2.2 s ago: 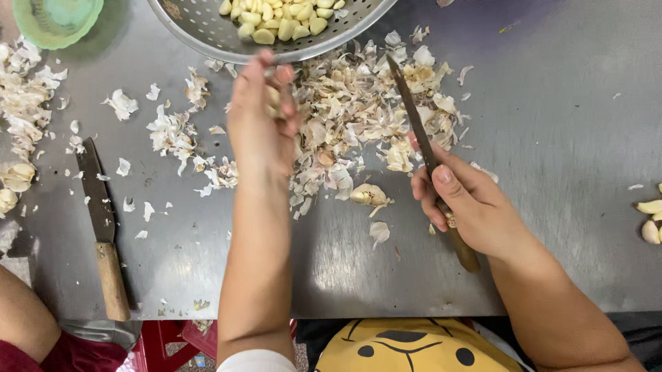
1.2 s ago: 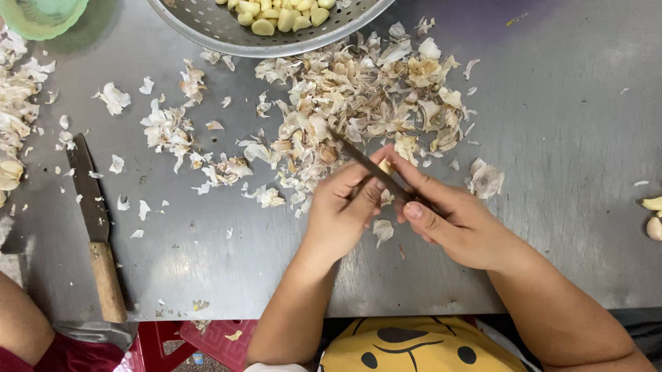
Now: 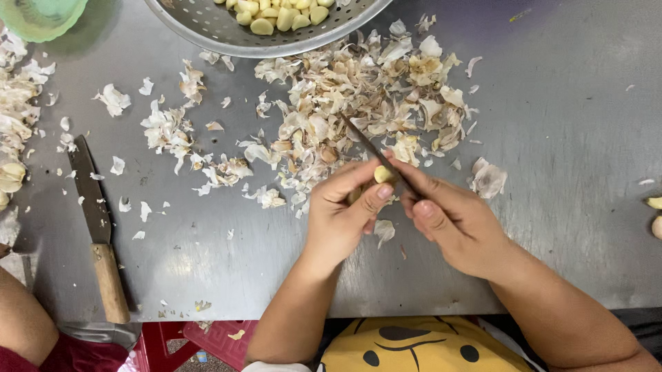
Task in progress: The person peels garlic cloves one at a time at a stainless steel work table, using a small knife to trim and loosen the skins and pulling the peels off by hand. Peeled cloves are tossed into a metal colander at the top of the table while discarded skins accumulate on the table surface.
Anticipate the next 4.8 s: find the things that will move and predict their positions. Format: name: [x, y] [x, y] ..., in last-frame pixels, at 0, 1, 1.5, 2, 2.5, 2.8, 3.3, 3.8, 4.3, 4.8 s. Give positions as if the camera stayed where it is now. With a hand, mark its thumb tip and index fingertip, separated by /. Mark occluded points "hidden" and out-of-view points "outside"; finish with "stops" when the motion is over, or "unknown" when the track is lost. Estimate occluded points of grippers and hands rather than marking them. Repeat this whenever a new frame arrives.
wooden-handled knife with dark blade: [411, 189] [421, 191] [422, 194] [437, 169] [417, 189] [441, 187] [420, 188] [430, 188] [420, 188] [435, 168]
left hand: [384, 190]/[386, 162] [380, 187]/[382, 162] [380, 192]/[379, 168] [370, 179]/[374, 153] [379, 184]/[380, 168] [369, 181]/[377, 151] [383, 194]/[385, 168] [378, 187]/[381, 160] [378, 183]/[383, 158] [367, 171]/[373, 151]
right hand: [418, 207]/[395, 161] [437, 200]/[398, 168] [439, 199]/[400, 173] [446, 182]/[422, 144] [430, 203]/[403, 165] [438, 190]/[426, 137] [432, 198]/[393, 175] [432, 197]/[407, 157] [437, 197]/[400, 169] [439, 186]/[435, 128]

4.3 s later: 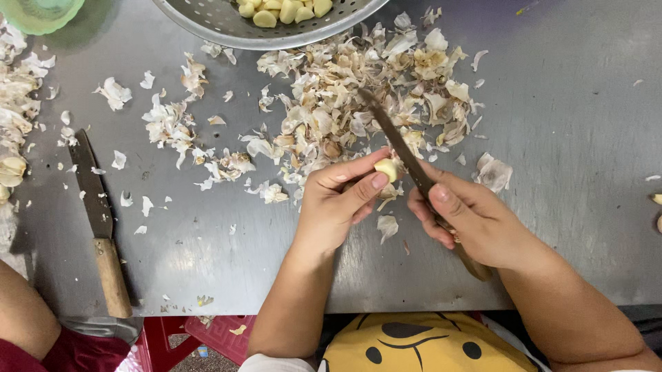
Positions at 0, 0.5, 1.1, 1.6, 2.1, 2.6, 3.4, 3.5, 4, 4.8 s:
wooden-handled knife with dark blade: [423, 184] [439, 163] [414, 191] [411, 189] [416, 185] [408, 188] [410, 191] [416, 186] [430, 190] [439, 156]
left hand: [381, 179]/[386, 153] [370, 166]/[376, 146] [374, 167]/[375, 151] [373, 168]/[374, 149] [380, 165]/[379, 140] [382, 178]/[374, 154] [386, 182]/[379, 157] [385, 184]/[380, 162] [382, 179]/[377, 153] [365, 132]/[373, 110]
right hand: [440, 192]/[403, 165] [442, 181]/[439, 123] [426, 201]/[401, 163] [422, 207]/[399, 158] [429, 195]/[400, 158] [418, 204]/[399, 154] [416, 208]/[397, 160] [424, 199]/[400, 158] [435, 209]/[406, 158] [453, 166]/[428, 127]

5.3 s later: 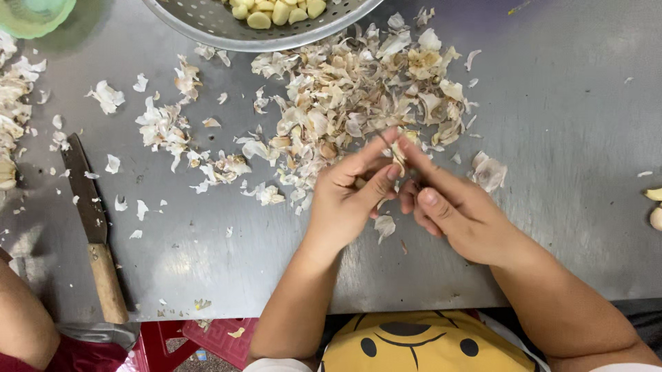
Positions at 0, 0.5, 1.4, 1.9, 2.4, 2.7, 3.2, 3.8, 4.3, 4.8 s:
wooden-handled knife with dark blade: [417, 181] [409, 184] [431, 169] [416, 184] [409, 185] [418, 183] [423, 186] [418, 183] [416, 181] [399, 191]
small slim garlic clove: [397, 158] [383, 159] [378, 162] [387, 166] [389, 166] [385, 167] [391, 168] [391, 168] [371, 157] [385, 170]
left hand: [393, 173]/[392, 138] [380, 173]/[373, 157] [381, 171]/[370, 154] [380, 172]/[376, 163] [381, 171]/[378, 164] [385, 176]/[379, 159] [381, 172]/[382, 159] [377, 172]/[384, 155] [371, 166]/[369, 147] [371, 172]/[371, 172]
right hand: [425, 195]/[404, 145] [418, 201]/[396, 154] [448, 173]/[409, 150] [431, 193]/[398, 159] [420, 205]/[396, 163] [431, 195]/[400, 158] [427, 199]/[398, 156] [433, 193]/[400, 157] [428, 194]/[401, 148] [410, 206]/[395, 163]

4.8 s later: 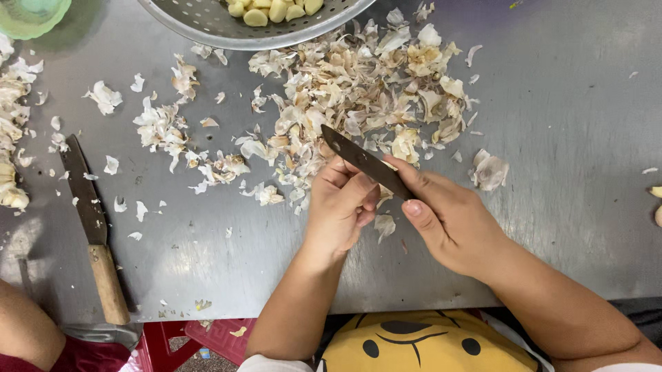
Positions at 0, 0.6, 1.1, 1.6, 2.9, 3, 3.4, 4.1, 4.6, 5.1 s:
wooden-handled knife with dark blade: [399, 189] [404, 191] [410, 184] [415, 182] [405, 197] [406, 198] [437, 159] [442, 144] [411, 180] [411, 184]
small slim garlic clove: [385, 168] [390, 188] [389, 163] [381, 164] [382, 189] [381, 188] [375, 145] hidden hidden hidden
curved garlic clove: hidden hidden hidden hidden hidden hidden hidden [385, 150] [390, 161] [386, 175]
left hand: [371, 170]/[371, 170] [380, 186]/[376, 179] [379, 173]/[382, 153] [384, 176]/[382, 148] [372, 191]/[369, 180] [370, 195]/[368, 183] [363, 158]/[359, 136] [384, 157]/[383, 128] [389, 176]/[384, 150] [385, 181]/[383, 163]
right hand: [410, 205]/[396, 161] [415, 208]/[393, 162] [424, 199]/[397, 156] [424, 195]/[398, 157] [422, 213]/[391, 173] [424, 215]/[390, 176] [448, 160]/[422, 130] [451, 145]/[446, 99] [418, 198]/[398, 149] [419, 204]/[408, 160]

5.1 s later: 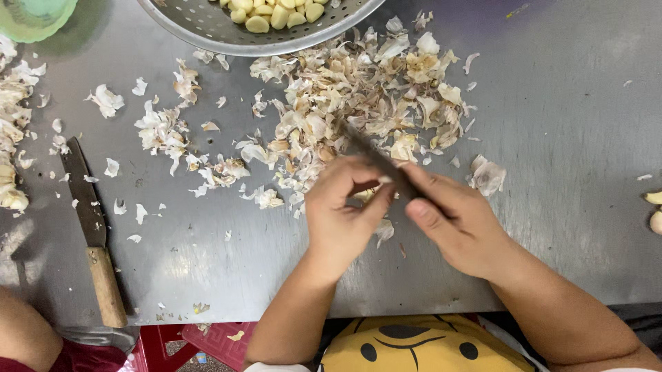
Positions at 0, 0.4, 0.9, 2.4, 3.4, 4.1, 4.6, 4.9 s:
wooden-handled knife with dark blade: [410, 189] [417, 185] [409, 184] [409, 193] [410, 186] [417, 187] [416, 191] [425, 186]
curved garlic clove: [385, 180] [372, 167] [390, 174] [381, 177] [390, 171] stops
left hand: [384, 186]/[382, 168] [375, 174]/[367, 153] [391, 182]/[385, 158] [379, 182]/[379, 158] [388, 187]/[382, 167] [387, 190]/[378, 172] [384, 190]/[378, 169] [381, 185]/[382, 156]
right hand: [417, 208]/[407, 165] [436, 197]/[405, 160] [422, 205]/[397, 162] [423, 212]/[398, 170] [422, 206]/[403, 157] [437, 202]/[395, 176] [433, 206]/[400, 174] [442, 190]/[408, 211]

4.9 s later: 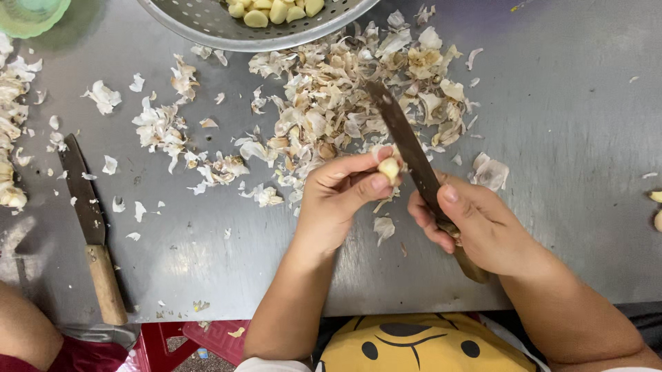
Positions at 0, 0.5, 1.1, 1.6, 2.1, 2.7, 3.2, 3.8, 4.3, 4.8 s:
wooden-handled knife with dark blade: [426, 184] [415, 184] [431, 167] [422, 181] [417, 185] [416, 181] [412, 187] [422, 185] [422, 178] [420, 177]
right hand: [443, 188]/[409, 209] [426, 196]/[401, 158] [446, 175]/[421, 134] [440, 187]/[401, 162] [425, 201]/[402, 155] [426, 196]/[403, 158] [422, 202]/[401, 154] [430, 193]/[403, 154] [435, 184]/[409, 205] [435, 188]/[402, 152]

